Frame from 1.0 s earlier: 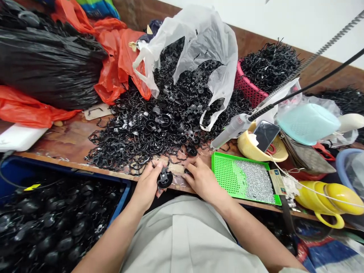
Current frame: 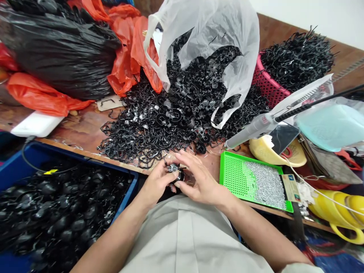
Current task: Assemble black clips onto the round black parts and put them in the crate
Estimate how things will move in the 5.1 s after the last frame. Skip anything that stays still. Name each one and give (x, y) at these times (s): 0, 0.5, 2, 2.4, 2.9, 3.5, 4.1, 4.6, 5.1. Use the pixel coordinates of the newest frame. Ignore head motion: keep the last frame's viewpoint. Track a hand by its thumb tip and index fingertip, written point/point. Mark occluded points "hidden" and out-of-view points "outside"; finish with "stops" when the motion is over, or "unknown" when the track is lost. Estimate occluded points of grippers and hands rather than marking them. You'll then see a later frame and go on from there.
round black plastic part: (175, 172) (174, 169) (197, 167) (221, 171) (224, 174) (223, 175) (220, 174) (218, 173) (222, 174)
grey electric screwdriver: (251, 130) (251, 130) (257, 128) (258, 116) (310, 169) (309, 170) (327, 164) (284, 154) (301, 153)
left hand: (180, 171)/(179, 164) (179, 174)/(176, 154) (200, 165)/(195, 161) (230, 172)/(217, 164) (231, 174)/(221, 169) stops
right hand: (181, 183)/(179, 156) (190, 170)/(186, 168) (265, 149)/(262, 141) (242, 142)/(247, 125) (275, 173)/(276, 163) (276, 173)/(279, 164) (272, 166)/(266, 155) (245, 161)/(243, 152) (263, 166)/(256, 163)

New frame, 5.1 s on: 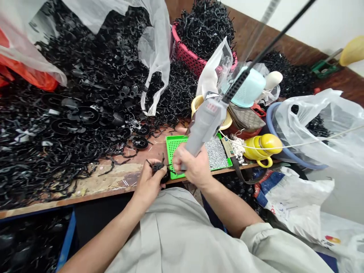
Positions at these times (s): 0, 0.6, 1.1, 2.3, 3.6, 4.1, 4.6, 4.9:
round black plastic part: (160, 169) (166, 171) (165, 172) (165, 172) (161, 176) (63, 263) hidden hidden
grey electric screwdriver: (203, 125) (223, 129) (229, 123) (220, 127) (167, 132) (154, 139) (145, 144) (159, 125)
left hand: (167, 167)/(160, 166) (165, 158)/(161, 163) (165, 159)/(161, 164) (164, 160)/(162, 163) (176, 180)/(166, 166) (77, 271)/(77, 252) unknown
right hand: (177, 149)/(178, 147) (200, 139)/(203, 134) (192, 137)/(191, 130) (198, 138)/(204, 131) (150, 153)/(158, 151) unknown

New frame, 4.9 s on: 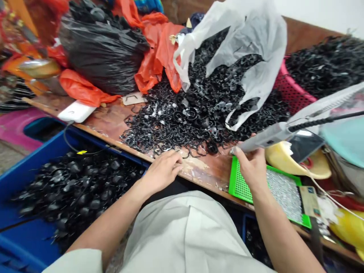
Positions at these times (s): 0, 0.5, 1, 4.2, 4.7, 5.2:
grey electric screwdriver: (264, 138) (270, 128) stops
left hand: (180, 167)/(182, 167) (199, 161)/(198, 163) (201, 144)/(194, 145) (203, 177)/(203, 169) stops
right hand: (236, 150)/(249, 140) (259, 165)/(265, 156) (209, 174)/(207, 175) unknown

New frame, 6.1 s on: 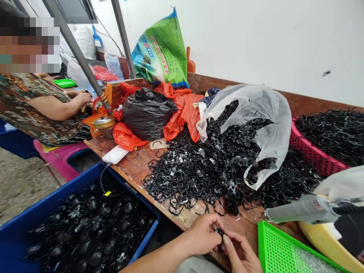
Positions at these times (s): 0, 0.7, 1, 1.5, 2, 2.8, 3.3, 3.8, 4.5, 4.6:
small black and silver clip: (220, 231) (224, 221) (229, 227) (234, 240) (229, 226) (246, 236) (265, 251) (228, 240) (197, 216) (189, 201)
round black plastic part: (231, 206) (231, 206) (231, 206) (231, 206) (231, 206) (231, 206) (235, 203) (213, 232) (192, 226) (186, 208)
left hand: (221, 243)/(223, 234) (223, 227)/(225, 217) (228, 233)/(231, 225) (237, 243)/(235, 234) (233, 233)/(230, 224) (236, 216)/(231, 213) (250, 213)/(250, 205) (225, 230)/(222, 225) (204, 225)/(200, 217) (195, 208)/(190, 201)
right hand: (226, 243)/(225, 236) (230, 230)/(230, 233) (237, 231)/(238, 237) (240, 240)/(235, 234) (234, 236)/(229, 225) (246, 246)/(244, 230) (263, 262)/(265, 244) (229, 252)/(230, 233) (211, 233)/(205, 218) (205, 217)/(203, 212)

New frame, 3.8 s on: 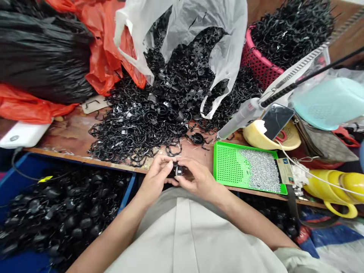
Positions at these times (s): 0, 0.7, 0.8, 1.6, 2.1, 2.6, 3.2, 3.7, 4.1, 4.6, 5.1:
small black and silver clip: (178, 171) (148, 165) (138, 156) (153, 156) (159, 161) (152, 168) (148, 165) (160, 162) (171, 168) (174, 162) (176, 162)
round black plastic part: (172, 170) (153, 173) (145, 162) (160, 160) (167, 164) (161, 173) (159, 171) (171, 168) (179, 173) (179, 168) (180, 170)
left hand: (173, 165)/(173, 162) (155, 169)/(153, 164) (144, 159)/(141, 155) (157, 160)/(154, 153) (162, 167)/(160, 160) (159, 170)/(153, 166) (155, 169)/(153, 163) (166, 167)/(162, 161) (177, 175)/(174, 165) (180, 167)/(179, 161) (183, 168)/(180, 164)
right hand: (181, 178)/(178, 165) (165, 172)/(157, 164) (161, 163)/(161, 159) (163, 163)/(159, 163) (165, 175)/(162, 175) (138, 134)/(134, 133) (139, 122)/(139, 123) (180, 162)/(179, 156) (187, 162)/(189, 161) (185, 156)/(190, 163) (184, 161)/(191, 167)

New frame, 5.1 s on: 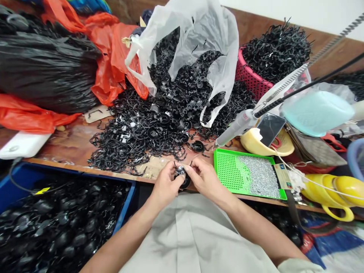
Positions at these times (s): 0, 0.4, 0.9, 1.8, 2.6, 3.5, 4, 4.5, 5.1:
small black and silver clip: (180, 170) (181, 179) (176, 181) hidden hidden hidden hidden hidden hidden
round black plastic part: (183, 178) (181, 183) (177, 184) hidden (175, 174) (174, 182) (176, 176) (174, 180) (176, 181)
left hand: (187, 175)/(183, 172) (180, 175)/(179, 176) (174, 176)/(174, 177) unknown
right hand: (187, 168)/(194, 174) (185, 172)/(192, 178) (178, 173)/(184, 179) (200, 152)/(196, 152) (188, 160)/(185, 160) (180, 168)/(181, 169) (189, 165)/(187, 164) (181, 179)/(179, 179) (182, 176)/(182, 176)

